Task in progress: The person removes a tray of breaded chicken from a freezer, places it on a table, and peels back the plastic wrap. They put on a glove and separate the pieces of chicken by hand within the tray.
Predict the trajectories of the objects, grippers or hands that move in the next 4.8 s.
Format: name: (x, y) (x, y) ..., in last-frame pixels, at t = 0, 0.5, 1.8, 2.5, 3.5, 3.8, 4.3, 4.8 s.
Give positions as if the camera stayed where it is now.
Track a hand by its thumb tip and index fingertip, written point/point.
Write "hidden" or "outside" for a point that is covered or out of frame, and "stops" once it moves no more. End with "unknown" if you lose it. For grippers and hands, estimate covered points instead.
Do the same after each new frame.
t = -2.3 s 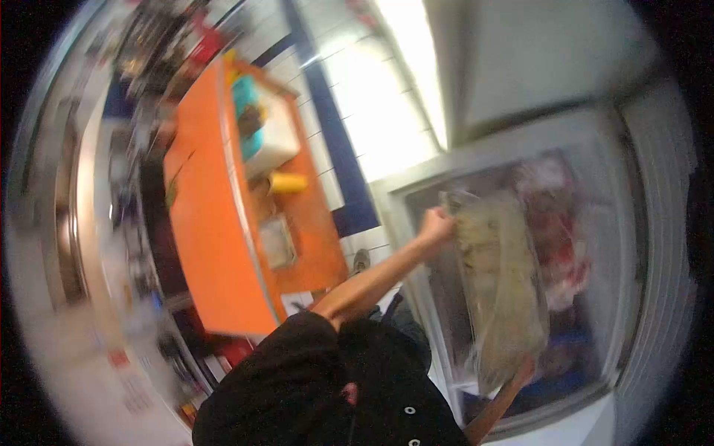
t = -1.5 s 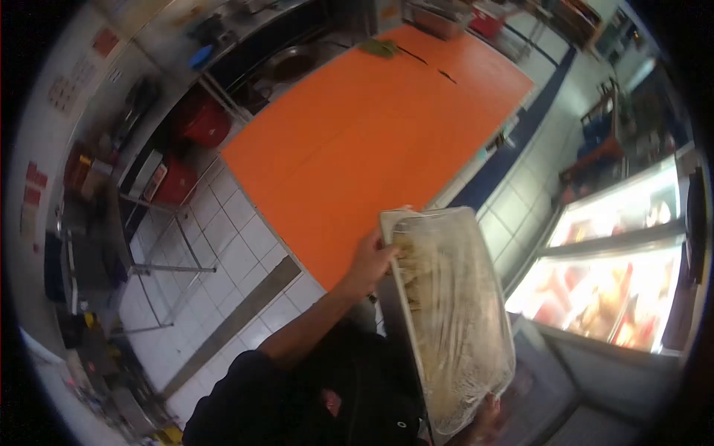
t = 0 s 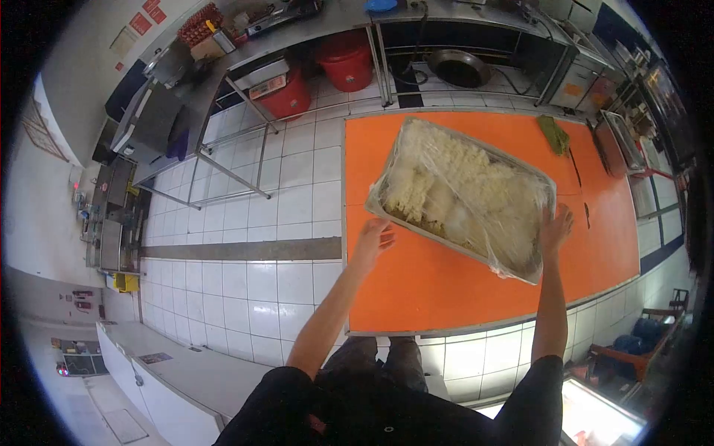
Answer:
steel tray of breaded chicken: (463, 198) (459, 195) (440, 170) (464, 175) (464, 174) (467, 180) (468, 188) (464, 200)
clear plastic wrap: (466, 198) (459, 193) (472, 169) (500, 174) (485, 161) (484, 163) (486, 158) (500, 161)
left hand: (385, 221)/(384, 222) (375, 203)/(367, 188) (300, 137)/(304, 136) (421, 133)/(435, 120) (403, 113)/(413, 106) (400, 115)/(409, 107) (409, 111)/(412, 105) (433, 95)/(435, 95)
right hand: (550, 207)/(560, 209) (387, 202)/(383, 191) (409, 146)/(415, 143) (430, 123)/(430, 125) (417, 132)/(424, 126) (409, 128)/(412, 128) (407, 111)/(409, 112) (435, 102)/(441, 101)

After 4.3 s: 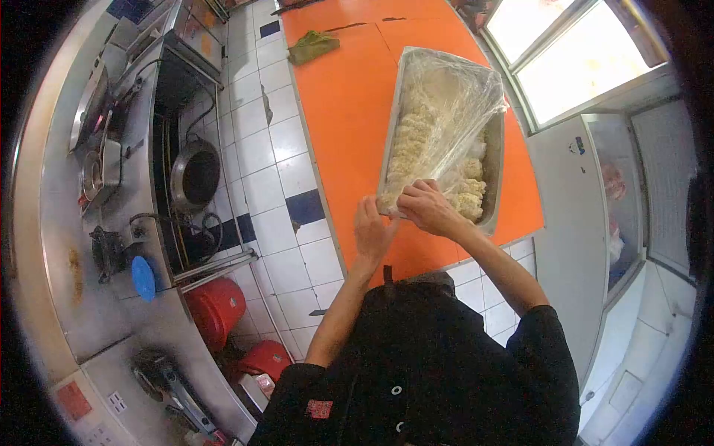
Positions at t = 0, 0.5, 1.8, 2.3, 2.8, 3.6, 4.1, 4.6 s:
clear plastic wrap: (446, 117) (448, 103) (446, 77) stops
clear disposable glove: hidden (471, 147) (471, 147) (480, 137) (411, 228) (415, 251) (395, 272) (423, 260)
left hand: (389, 210)/(382, 207) (359, 181)/(357, 178) (295, 305)/(288, 298) (289, 281)/(284, 275) (413, 248)/(406, 230) (413, 266)/(407, 256) (390, 269)/(382, 267) (407, 279)/(393, 282)
right hand: (405, 211)/(407, 207) (380, 176)/(378, 168) (471, 62)/(473, 57) (491, 138)/(494, 134) (417, 259)/(419, 248) (425, 268)/(432, 244) (418, 289)/(431, 275) (435, 288)/(436, 286)

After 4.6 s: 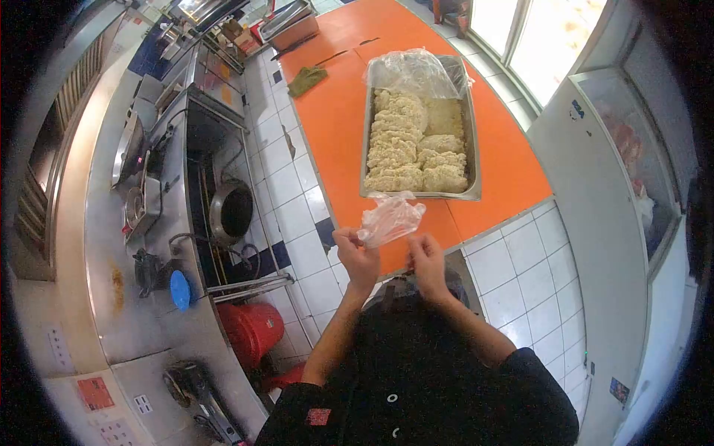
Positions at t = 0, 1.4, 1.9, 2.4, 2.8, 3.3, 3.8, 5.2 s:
clear disposable glove: (390, 219) (406, 227) (407, 223) (431, 208) (440, 214) (430, 206) (454, 209) hidden
left hand: (369, 232)/(357, 237) (399, 235)/(395, 230) (407, 236)/(406, 233) (421, 234)/(419, 227) (430, 244)/(427, 240) (423, 233)/(422, 230) (445, 247)/(441, 243) (383, 182)/(381, 179)
right hand: (406, 244)/(409, 244) (406, 238)/(404, 223) (406, 252)/(403, 237) (432, 204)/(418, 197) (443, 201)/(434, 198) (439, 195)/(428, 186) (477, 189)/(456, 173) (475, 125)/(467, 118)

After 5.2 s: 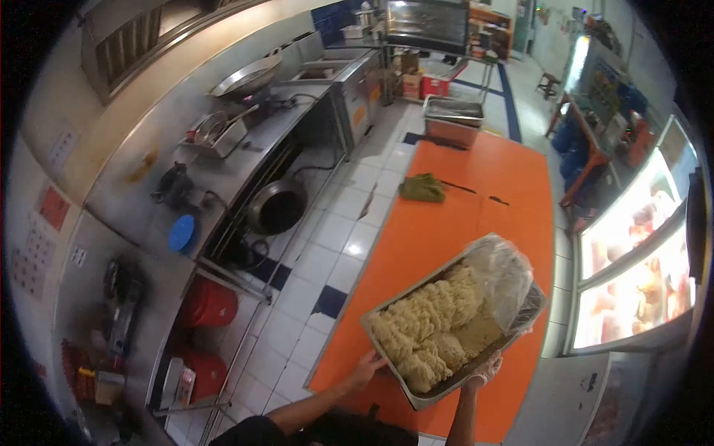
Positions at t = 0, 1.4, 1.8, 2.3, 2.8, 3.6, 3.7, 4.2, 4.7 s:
steel tray of breaded chicken: (452, 323) (447, 209) (447, 209) (444, 212) (448, 218) stops
breaded chicken piece: (448, 349) (448, 349) (448, 349) (448, 349) (430, 232) (439, 201) (454, 201) (461, 199) (461, 199)
breaded chicken piece: hidden hidden hidden hidden hidden hidden (432, 182) (431, 217) (445, 213)
left hand: (387, 357)/(389, 349) (205, 357)/(206, 359) (225, 296)/(226, 291) (250, 287)/(250, 288) (298, 213)/(298, 215) (367, 149)/(368, 152) (367, 152)/(367, 154) (327, 193)/(329, 195) (357, 173)/(357, 176)
right hand: (499, 360)/(498, 352) (386, 248)/(386, 251) (432, 256)/(436, 251) (450, 239)/(455, 248) (439, 209)/(443, 223) (437, 183)/(444, 192) (450, 186)/(458, 192) (427, 219)/(437, 221) (442, 212)/(450, 223)

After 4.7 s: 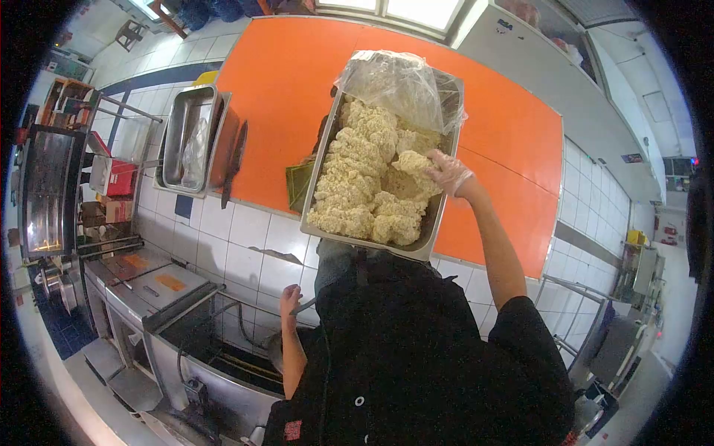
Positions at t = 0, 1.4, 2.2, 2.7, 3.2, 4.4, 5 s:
breaded chicken piece: (398, 205) (398, 205) (392, 203) (395, 189) (415, 146) hidden hidden
breaded chicken piece: hidden hidden hidden (397, 209) (393, 208) (416, 144) (416, 144)
right hand: (424, 172)/(428, 161) (402, 157)/(410, 150) (401, 200)/(400, 191) (408, 187)/(406, 179) (405, 206)/(402, 195) (411, 184)/(411, 168) (410, 193)/(412, 182)

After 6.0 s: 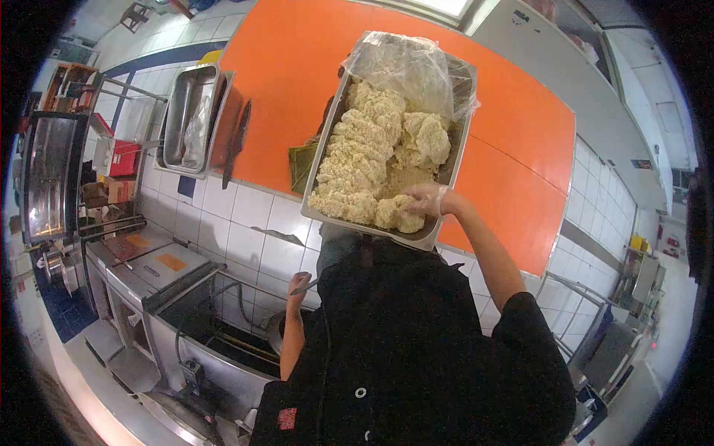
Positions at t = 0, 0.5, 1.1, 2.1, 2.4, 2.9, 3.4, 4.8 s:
breaded chicken piece: (399, 213) (430, 178) (426, 132) hidden hidden hidden hidden hidden
breaded chicken piece: hidden (402, 179) (402, 179) (427, 135) stops
right hand: (405, 213)/(403, 197) (433, 182)/(431, 167) (416, 168)/(426, 161) (440, 137)/(444, 118) (405, 217)/(390, 202) (404, 220)/(398, 203) (378, 217)/(380, 196) (381, 215)/(386, 198)

